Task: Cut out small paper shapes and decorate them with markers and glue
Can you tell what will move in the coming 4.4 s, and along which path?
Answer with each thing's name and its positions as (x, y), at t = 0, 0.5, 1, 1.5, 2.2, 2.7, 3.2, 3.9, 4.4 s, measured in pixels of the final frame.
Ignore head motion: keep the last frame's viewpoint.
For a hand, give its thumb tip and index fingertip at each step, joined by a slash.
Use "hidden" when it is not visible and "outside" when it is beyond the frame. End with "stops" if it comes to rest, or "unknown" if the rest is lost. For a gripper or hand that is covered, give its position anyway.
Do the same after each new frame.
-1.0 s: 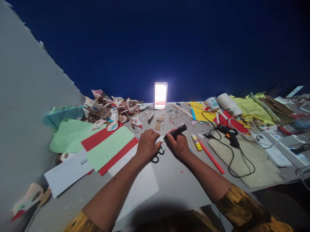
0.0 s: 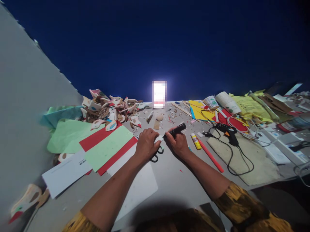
left hand: (159, 141)/(159, 139) (159, 141)/(159, 139) (159, 141)/(159, 139) (159, 140)/(159, 139) (159, 136)/(159, 133) (160, 138)/(161, 135) (161, 139)/(159, 134) (160, 134)/(155, 132) (163, 137)/(157, 136)
right hand: (167, 133)/(167, 135) (167, 133)/(167, 135) (167, 133)/(167, 134) (170, 130)/(170, 132) (168, 132)/(170, 126) (166, 134)/(168, 127) (165, 134)/(167, 128) (168, 131)/(168, 126) (166, 137)/(166, 129)

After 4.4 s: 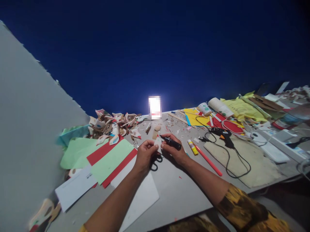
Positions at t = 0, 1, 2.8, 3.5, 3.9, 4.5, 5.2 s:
black marker: (171, 142) (170, 146) (166, 152) stops
white marker with teal cap: (185, 152) (185, 152) (183, 132) (178, 139) stops
left hand: (159, 145)/(155, 145) (160, 146)/(156, 147) (160, 146)/(155, 139) (161, 151)/(158, 142) stops
right hand: (162, 145)/(163, 138) (161, 148)/(161, 139) (170, 135)/(168, 135) (170, 141)/(169, 143) stops

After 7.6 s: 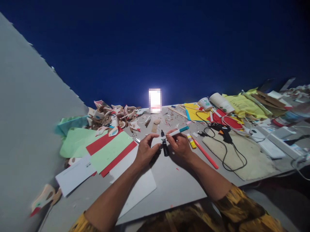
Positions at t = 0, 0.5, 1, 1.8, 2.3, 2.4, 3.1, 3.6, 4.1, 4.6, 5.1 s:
white marker with teal cap: (176, 132) (175, 132) (178, 132) (182, 130) (177, 134) stops
left hand: (161, 145)/(159, 137) (161, 145)/(159, 138) (161, 145)/(158, 137) (154, 135)/(156, 142) (158, 139)/(159, 146) stops
right hand: (168, 135)/(166, 137) (167, 136)/(165, 138) (170, 133)/(169, 136) (172, 132)/(171, 133) (167, 135)/(167, 138) stops

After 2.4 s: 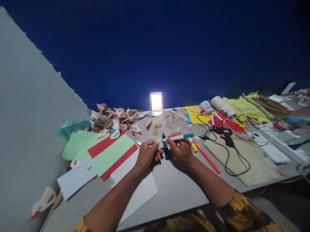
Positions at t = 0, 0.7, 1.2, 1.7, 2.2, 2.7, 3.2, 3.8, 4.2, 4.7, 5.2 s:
small white paper cutout with red tip: (159, 144) (159, 144) (160, 144) (159, 144) (160, 144) (159, 144) (160, 144) (160, 144) (157, 141) (150, 135) (151, 136)
white marker with teal cap: (178, 137) (178, 137) (177, 137) (177, 137) (177, 137) (179, 136) (177, 136) (177, 136) (184, 134) (173, 145) (170, 139)
left hand: (160, 142)/(160, 149) (160, 142)/(160, 150) (160, 143)/(160, 150) (160, 143)/(161, 150) (161, 143)/(161, 150) (160, 143)/(160, 149) (160, 143)/(160, 149) (161, 143)/(160, 150) (157, 142)/(156, 143) (150, 137)/(147, 138) (151, 138)/(146, 136)
right hand: (169, 139)/(168, 141) (169, 139)/(167, 141) (169, 139)/(167, 141) (168, 139)/(167, 141) (168, 139)/(167, 141) (169, 138)/(169, 141) (168, 139)/(167, 141) (169, 139)/(168, 141) (175, 133)/(173, 131) (173, 144)/(168, 140) (172, 144)/(168, 145)

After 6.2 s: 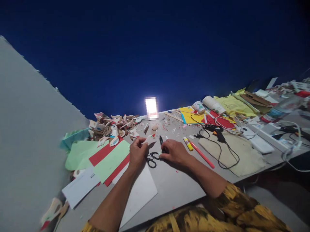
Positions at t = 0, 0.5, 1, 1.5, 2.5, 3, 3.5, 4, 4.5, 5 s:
black marker: (163, 146) (168, 137) stops
small white paper cutout with red tip: (150, 140) (146, 139) (156, 145) (156, 147) (156, 147) hidden hidden hidden hidden hidden
small rounded brown cardboard piece: (155, 128) (155, 128) (155, 128) (155, 128) (157, 123) (166, 146) (159, 147) stops
left hand: (149, 144)/(147, 141) (147, 142)/(145, 142) (154, 149)/(154, 146) (151, 145)/(152, 144) (158, 124)/(159, 124) (168, 143)/(165, 151) (158, 145)/(158, 149) (159, 145)/(158, 149) (155, 143)/(154, 147) (158, 146)/(156, 143)
right hand: (161, 154)/(163, 150) (172, 138)/(171, 138) (173, 137)/(172, 139) (173, 137)/(172, 139) (171, 137)/(170, 138) (166, 141)/(167, 144) (162, 143)/(163, 151) (162, 149)/(166, 152) (164, 144)/(163, 144) (163, 145)/(160, 146)

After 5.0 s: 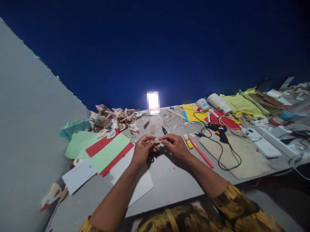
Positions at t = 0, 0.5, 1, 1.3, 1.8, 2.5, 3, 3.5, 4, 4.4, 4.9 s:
small rounded brown cardboard piece: (156, 141) (159, 143) (158, 144) (161, 141) (160, 147) (160, 146) (161, 139) (158, 144) (159, 146) (156, 143) (158, 144)
left hand: (156, 142)/(155, 139) (159, 143)/(157, 144) (161, 144)/(158, 147) (160, 143)/(155, 141) (159, 147)/(158, 149) (159, 144)/(157, 150) (159, 142)/(156, 139) (156, 140)/(156, 141) (159, 142)/(159, 144) (157, 142)/(156, 142) (159, 142)/(156, 145)

